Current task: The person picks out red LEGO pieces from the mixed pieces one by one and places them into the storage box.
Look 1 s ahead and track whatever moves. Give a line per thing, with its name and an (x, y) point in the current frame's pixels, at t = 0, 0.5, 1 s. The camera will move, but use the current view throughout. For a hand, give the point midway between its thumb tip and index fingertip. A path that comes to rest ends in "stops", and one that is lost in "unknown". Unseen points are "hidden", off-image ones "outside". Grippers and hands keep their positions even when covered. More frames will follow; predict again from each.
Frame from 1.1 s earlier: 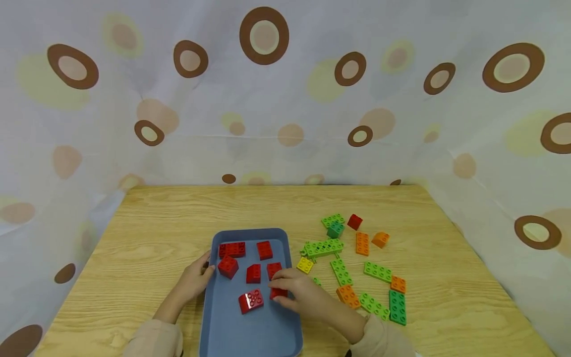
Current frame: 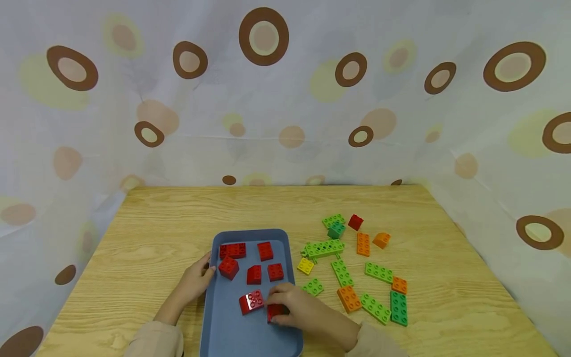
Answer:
right hand: (276, 306) (339, 232) (357, 219)

